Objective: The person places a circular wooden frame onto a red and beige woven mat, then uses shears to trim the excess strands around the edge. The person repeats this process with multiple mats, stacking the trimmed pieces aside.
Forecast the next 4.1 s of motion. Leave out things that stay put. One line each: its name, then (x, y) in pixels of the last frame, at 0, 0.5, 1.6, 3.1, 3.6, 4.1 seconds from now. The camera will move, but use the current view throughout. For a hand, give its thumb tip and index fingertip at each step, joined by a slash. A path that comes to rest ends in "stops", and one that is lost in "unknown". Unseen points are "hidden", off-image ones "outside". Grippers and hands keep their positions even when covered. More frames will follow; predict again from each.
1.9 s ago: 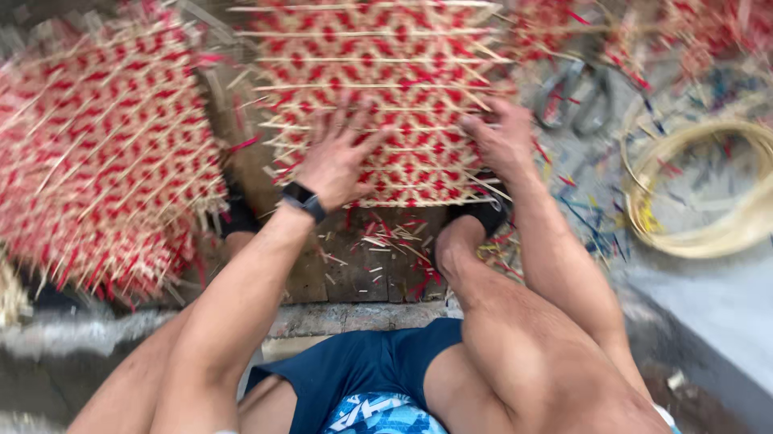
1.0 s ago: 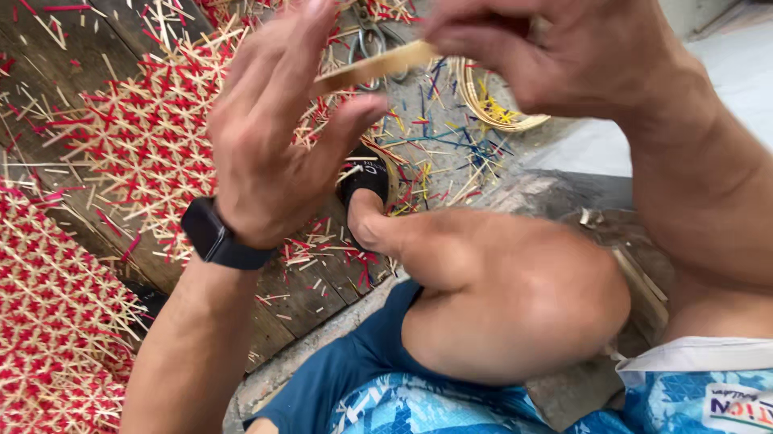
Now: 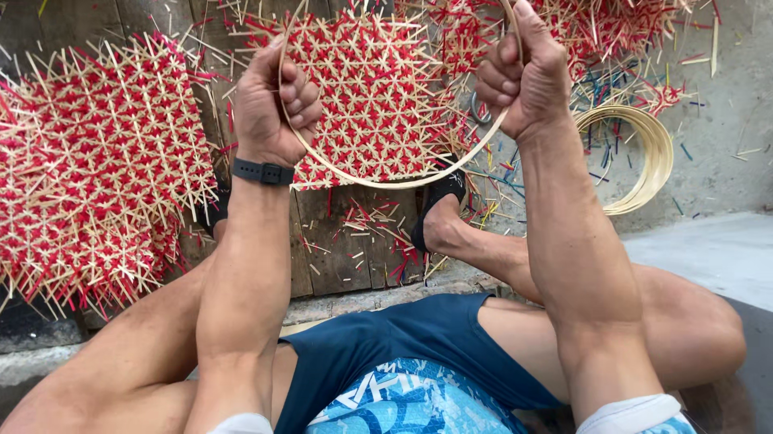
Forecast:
thin bamboo hoop: (399, 70) (380, 94) (347, 114) (357, 105) (357, 119) (348, 105)
left hand: (265, 38)/(277, 72) (277, 46)/(287, 79) (283, 114)/(276, 95) (299, 107)/(290, 101) unknown
right hand: (525, 4)/(514, 60) (474, 29)/(451, 49) (411, 100)/(412, 92) (424, 100)/(427, 93) (336, 176)/(333, 125) (345, 89)/(354, 60)

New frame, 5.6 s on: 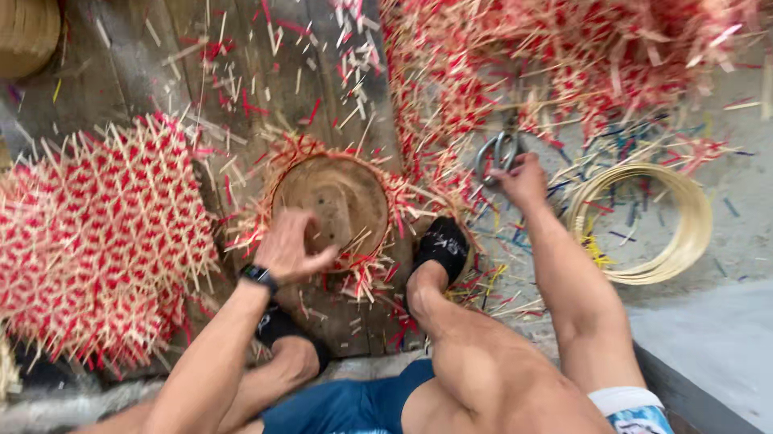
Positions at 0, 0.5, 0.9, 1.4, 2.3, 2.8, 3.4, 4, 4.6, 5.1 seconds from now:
red and beige woven mat: (331, 211) (329, 176) (352, 182) (357, 186) (354, 198) (362, 201) stops
thin bamboo hoop: (331, 211) (332, 177) (356, 183) (360, 187) (354, 199) (363, 202) (361, 207) (362, 205) stops
round wooden disc with handle: (331, 210) (332, 177) (356, 183) (360, 187) (354, 199) (363, 202) (361, 207) (362, 205) stops
large metal shears: (507, 142) (515, 215) (440, 201) (435, 168) (433, 165) (436, 163) (414, 164) (431, 166) (428, 171) (438, 186)
left hand: (330, 256)/(309, 221) (366, 203)/(323, 157) (398, 193)/(344, 157) (395, 206)/(352, 161) (378, 231)/(355, 173) (369, 234)/(363, 174) (353, 247)/(383, 190) (380, 244)/(382, 195) (371, 252)/(385, 206) (394, 237)/(364, 184)
right hand: (487, 174)/(518, 156) (498, 238)/(517, 242) (440, 220)/(461, 203) (449, 182)/(464, 169) (453, 170)/(468, 166) (450, 173)/(465, 161) (441, 167)/(459, 164) (462, 169)/(468, 162) (454, 177)/(467, 170) (463, 207)/(478, 201)

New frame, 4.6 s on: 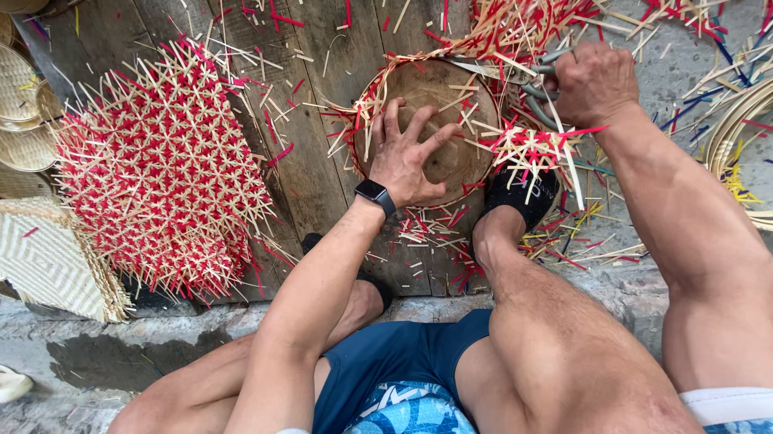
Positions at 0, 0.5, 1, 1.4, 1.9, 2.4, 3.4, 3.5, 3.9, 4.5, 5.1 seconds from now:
red and beige woven mat: (428, 133) (435, 130) (432, 133) (423, 134) (425, 137) (422, 141) (417, 146) (416, 140) (418, 132) (429, 150) (428, 152)
thin bamboo hoop: (428, 133) (435, 130) (432, 133) (423, 134) (425, 137) (422, 141) (417, 146) (416, 140) (418, 132) (429, 150) (428, 152)
round wooden disc with handle: (428, 133) (435, 130) (432, 133) (423, 134) (425, 137) (422, 141) (417, 146) (416, 140) (418, 132) (429, 150) (428, 152)
large metal shears: (513, 77) (524, 97) (511, 73) (513, 75) (515, 77) (507, 78) (565, 43) (652, 26) (617, 145) (519, 102) (496, 89)
left hand: (438, 187)/(457, 130) (468, 170)/(431, 104) (463, 165)/(437, 96) (452, 171)/(427, 99) (441, 175)/(423, 100) (436, 181)/(435, 102) (421, 193)/(450, 120) (438, 178)/(409, 99) (444, 155)/(385, 101) (445, 182)/(418, 112) (440, 191)/(433, 116)
right hand: (549, 83)/(570, 71) (556, 123)/(578, 114) (534, 87)/(575, 63) (548, 78)/(571, 63) (546, 80)/(569, 58) (549, 90)/(551, 54) (575, 33)/(578, 29) (631, 15)/(640, 24) (592, 162)/(609, 147) (543, 123)/(578, 93) (530, 107)/(559, 78)

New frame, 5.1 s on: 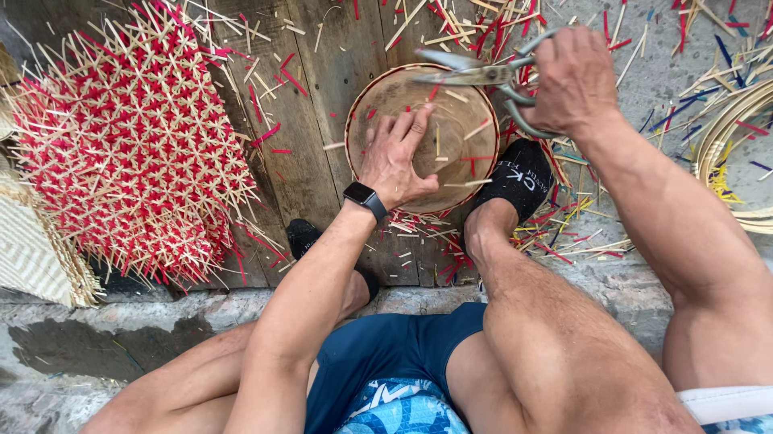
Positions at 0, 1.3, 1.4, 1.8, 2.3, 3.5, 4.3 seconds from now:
red and beige woven mat: (422, 139) (420, 143) (420, 142) (422, 101) (407, 90) outside hidden
red and beige woven mat: (135, 133) (135, 133) (135, 133) (135, 133) (135, 133) (135, 133) (118, 141)
thin bamboo hoop: (422, 139) (420, 143) (420, 142) (422, 101) (407, 90) outside hidden
round wooden disc with handle: (422, 139) (420, 143) (420, 142) (422, 101) (407, 90) (563, 116) (407, 77)
large metal shears: (495, 76) (604, 30) stops
left hand: (432, 179)/(429, 101) (352, 135)/(346, 128) (355, 135)/(348, 127) (380, 164)/(384, 157) (378, 152)/(360, 119) outside (263, 96)/(201, 75)
right hand: (526, 97)/(557, 68) (486, 141)/(487, 130) (485, 136)/(486, 127) (483, 136)/(479, 134) (471, 116)/(504, 77) (613, 136)/(572, 110) (479, 103)/(468, 107)

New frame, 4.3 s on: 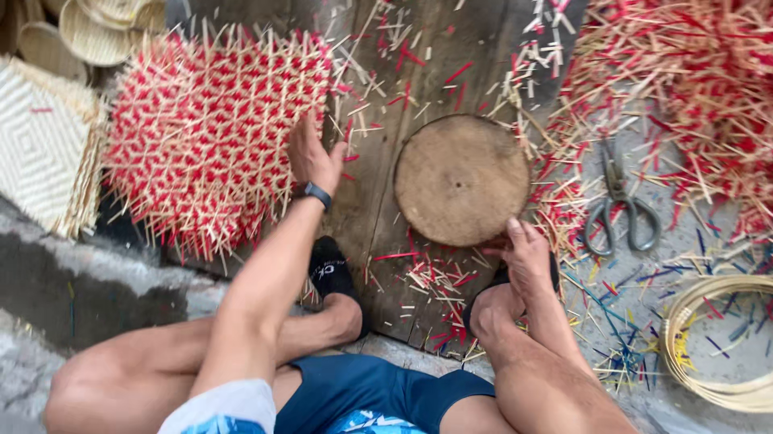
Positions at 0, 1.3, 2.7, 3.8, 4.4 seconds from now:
red and beige woven mat: (223, 130) (472, 193) (466, 197) stops
thin bamboo hoop: hidden hidden (703, 423) (539, 373) (554, 243)
left hand: (345, 146)/(308, 112) (433, 251)/(473, 206) (621, 238)/(632, 186) (520, 213)/(511, 268) (439, 152)/(488, 166)
right hand: (511, 223)/(499, 222) (515, 230)/(520, 230) outside (508, 286)/(529, 279) (680, 186)/(655, 175)

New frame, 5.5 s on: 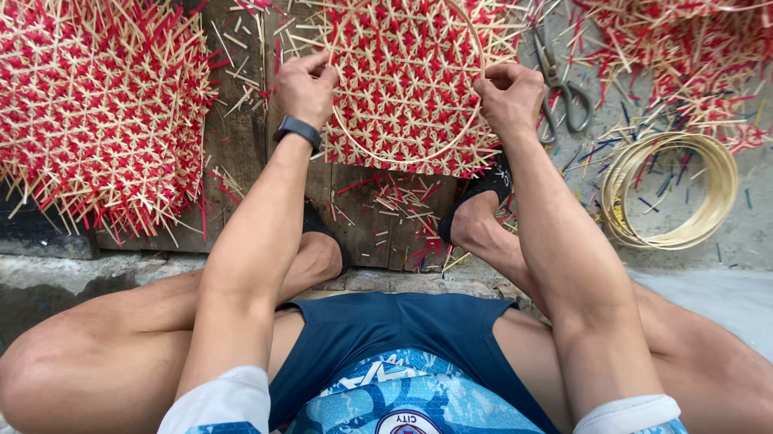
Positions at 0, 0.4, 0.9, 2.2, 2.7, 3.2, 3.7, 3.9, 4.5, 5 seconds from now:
red and beige woven mat: (411, 78) (411, 78) (411, 78) (411, 103) (403, 100) (450, 31) (417, 81) stops
thin bamboo hoop: (406, 75) (407, 96) (406, 101) (394, 114) (397, 110) (446, 56) (410, 85) (407, 88) (404, 87) (408, 92)
large metal shears: (554, 84) (554, 84) (554, 84) (554, 84) (554, 84) (554, 84) (549, 85) (543, 92) (549, 98) (529, 109)
left hand: (332, 67)/(327, 49) (337, 83)/(332, 64) (341, 78)/(337, 63) (398, 36)/(400, 24) (408, 25)/(391, 49) (416, 71)/(420, 44) (425, 109)/(386, 59) (433, 103)/(392, 38) (428, 119)/(408, 44) (433, 129)/(418, 49)
right hand: (479, 81)/(484, 76) (477, 98)/(480, 92) (473, 100)/(478, 90) (357, 181)/(368, 135) (451, 35)/(445, 78) (729, 43)/(739, 58) (533, 125)/(567, 100) (531, 136)/(556, 121) (507, 119)/(508, 130) (506, 124)/(527, 131)

